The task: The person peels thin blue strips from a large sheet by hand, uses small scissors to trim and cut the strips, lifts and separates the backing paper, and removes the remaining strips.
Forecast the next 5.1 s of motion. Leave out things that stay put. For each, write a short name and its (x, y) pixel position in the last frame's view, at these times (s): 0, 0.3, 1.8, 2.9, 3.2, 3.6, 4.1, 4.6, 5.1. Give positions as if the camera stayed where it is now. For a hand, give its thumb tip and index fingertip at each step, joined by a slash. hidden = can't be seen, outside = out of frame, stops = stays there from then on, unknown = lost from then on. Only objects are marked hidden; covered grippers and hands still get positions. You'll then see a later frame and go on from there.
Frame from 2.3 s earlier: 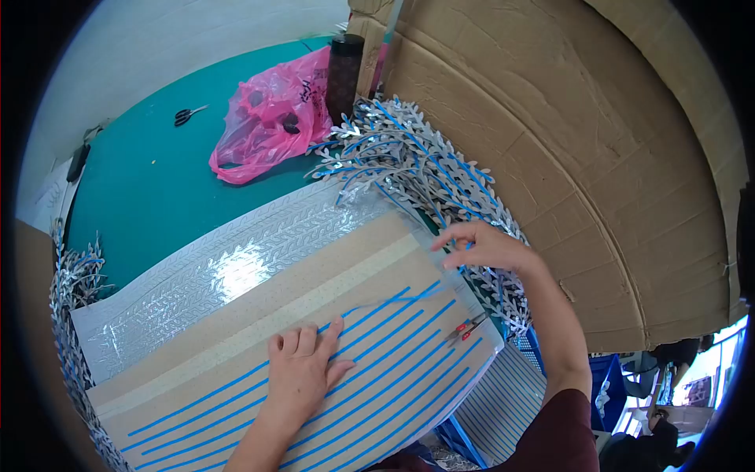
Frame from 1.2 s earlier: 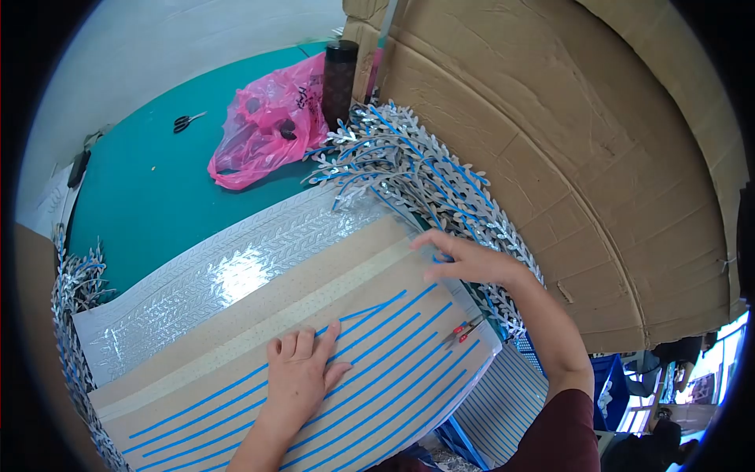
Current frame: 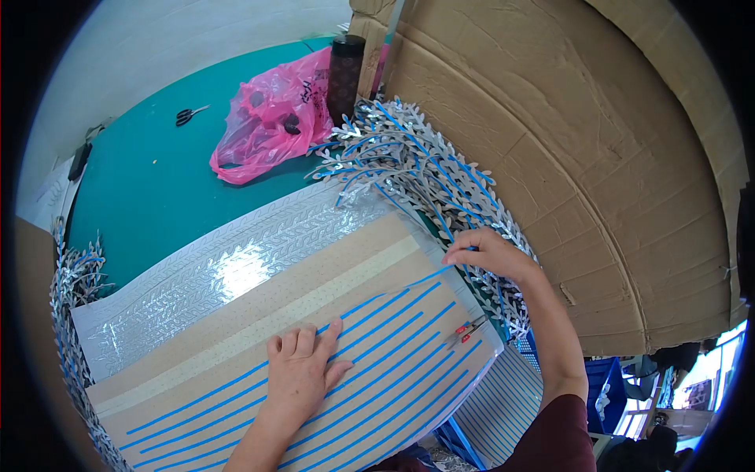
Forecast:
thin blue strip: (441, 271) (441, 275) (428, 261) (425, 263) (426, 262) (427, 260) (429, 257) (428, 260) (432, 278)
right hand: (449, 264)/(448, 262) (453, 281)/(449, 269) (434, 258)/(445, 256) (432, 257)/(444, 256) (432, 257)/(443, 255) (432, 255)/(445, 253) (437, 251)/(446, 248) (438, 259)/(451, 251) (434, 301)/(431, 289)

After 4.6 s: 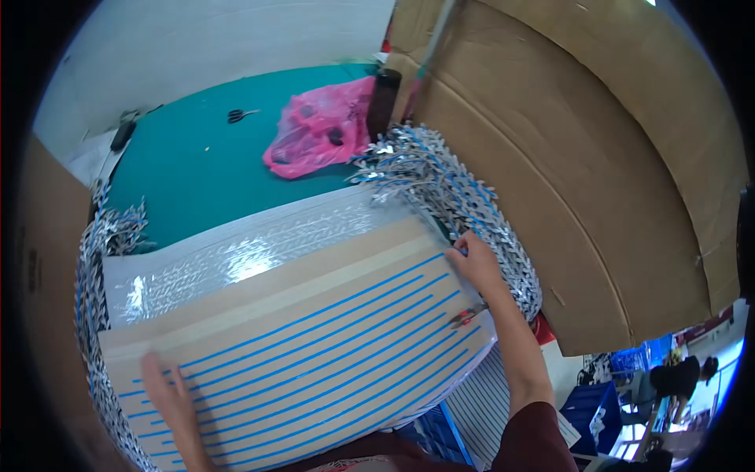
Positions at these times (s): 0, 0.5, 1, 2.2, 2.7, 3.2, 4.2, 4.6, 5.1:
thin blue strip: (440, 255) (443, 267) (459, 307) (436, 288) (454, 309) (455, 316) (450, 309) (452, 310) (456, 315)
small red-handled scissors: (465, 317) (465, 317) (465, 317) (465, 317) (465, 317) (465, 317) (463, 326) (471, 325) (481, 316)
left hand: (176, 368)/(156, 354) (436, 264)/(428, 269) (435, 267)/(427, 270) (430, 271)/(424, 274) stops
right hand: (449, 254)/(459, 249) (444, 284)/(442, 274) (420, 299)/(430, 274) (432, 311)/(443, 293) (472, 340)/(481, 332) (502, 315)/(506, 311) (474, 330)/(475, 317) (482, 327)/(487, 321) (489, 326)/(495, 315)

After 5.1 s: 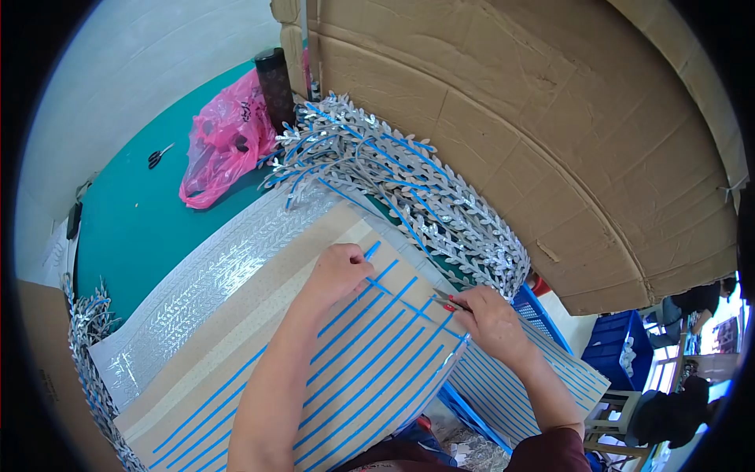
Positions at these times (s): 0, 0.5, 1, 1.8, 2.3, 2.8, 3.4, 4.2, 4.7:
thin blue strip: (415, 310) (408, 305) (401, 298) (386, 289) (384, 290) (384, 290) (383, 291) (386, 310) (455, 389)
small red-handled scissors: (449, 302) (438, 284) (409, 261) (395, 253) (393, 253) (394, 253) (395, 254) (403, 247) (403, 247)
left hand: (370, 269)/(363, 274) (369, 268)/(362, 272) (368, 265)/(363, 270) (367, 266)/(363, 270) (368, 266)/(363, 270) (368, 266)/(363, 271) (367, 267)/(363, 272) (369, 293)/(369, 293) (427, 414)/(424, 408)
right hand: (458, 316)/(463, 301) (444, 298)/(453, 283) (412, 274)/(420, 259) (399, 267)/(407, 258) (393, 264)/(406, 258) (394, 264)/(408, 259) (394, 262)/(407, 258) (402, 280)/(402, 267) (534, 344)/(529, 346)

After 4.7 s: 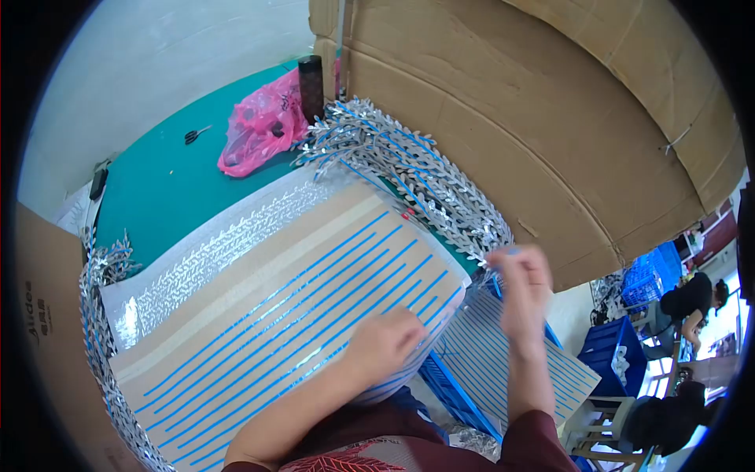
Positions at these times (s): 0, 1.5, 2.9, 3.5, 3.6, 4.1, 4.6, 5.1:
thin blue strip: (446, 304) (232, 400) (259, 372) (280, 387) (286, 389) (293, 389) (292, 392) (299, 391)
large brown-backed silver sheet with blue stripes: (297, 316) (297, 316) (294, 320) (297, 334) (306, 338) (325, 350) (328, 349) (319, 343)
left hand: (422, 338)/(419, 334) (235, 410)/(231, 402) (133, 388)/(116, 385) (134, 416)/(131, 406) (154, 446)/(150, 433) outside/(194, 471) outside (158, 459)/(156, 451)
right hand: (505, 258)/(502, 260) (238, 402)/(230, 397) (259, 369)/(262, 374) (257, 361)/(265, 370) (259, 352)/(268, 364) (265, 340)/(270, 353) stops

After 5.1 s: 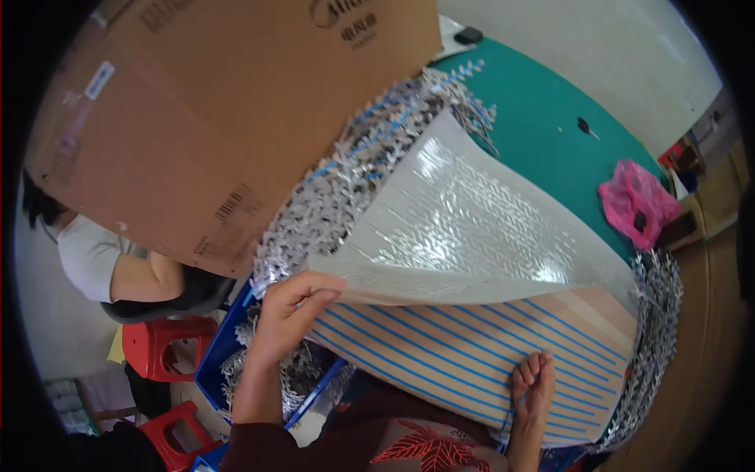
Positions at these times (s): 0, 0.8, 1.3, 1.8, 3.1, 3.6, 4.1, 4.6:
large brown-backed silver sheet with blue stripes: (472, 342) (484, 310) (487, 300) (493, 320) (469, 341) (462, 323) (463, 297) (469, 295)
left hand: (332, 299)/(342, 291) (360, 205)/(367, 196) (369, 202)/(376, 183) (352, 241)/(368, 235) (335, 295)/(343, 283) (344, 243)/(345, 230) (359, 205)/(346, 213) (370, 202)/(365, 202)

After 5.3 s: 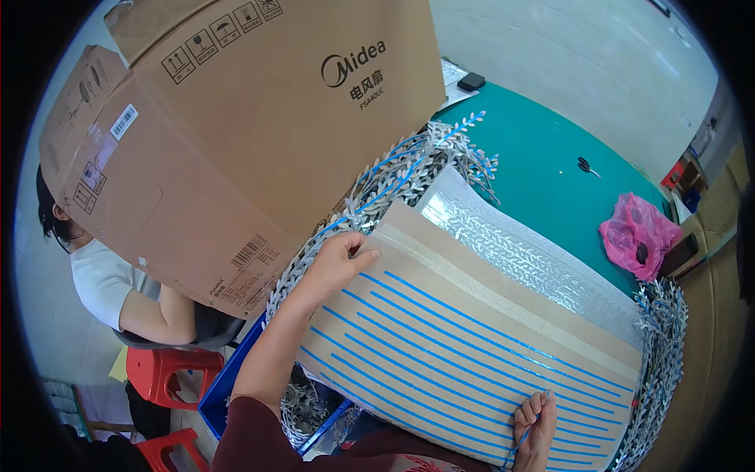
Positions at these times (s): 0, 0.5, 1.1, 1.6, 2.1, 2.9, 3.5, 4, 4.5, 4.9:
large brown-backed silver sheet with blue stripes: (472, 340) (472, 340) (475, 340) (473, 344) (475, 366) (477, 373) (477, 375) (471, 357) (479, 352) (479, 352)
left hand: (377, 255)/(374, 256) (375, 257)/(371, 257) (374, 261)/(369, 260) (371, 271)/(366, 266) (359, 319)/(370, 312) (356, 328)/(352, 328) (353, 329)/(348, 330) (360, 278)/(356, 267) (441, 386)/(447, 375) unknown

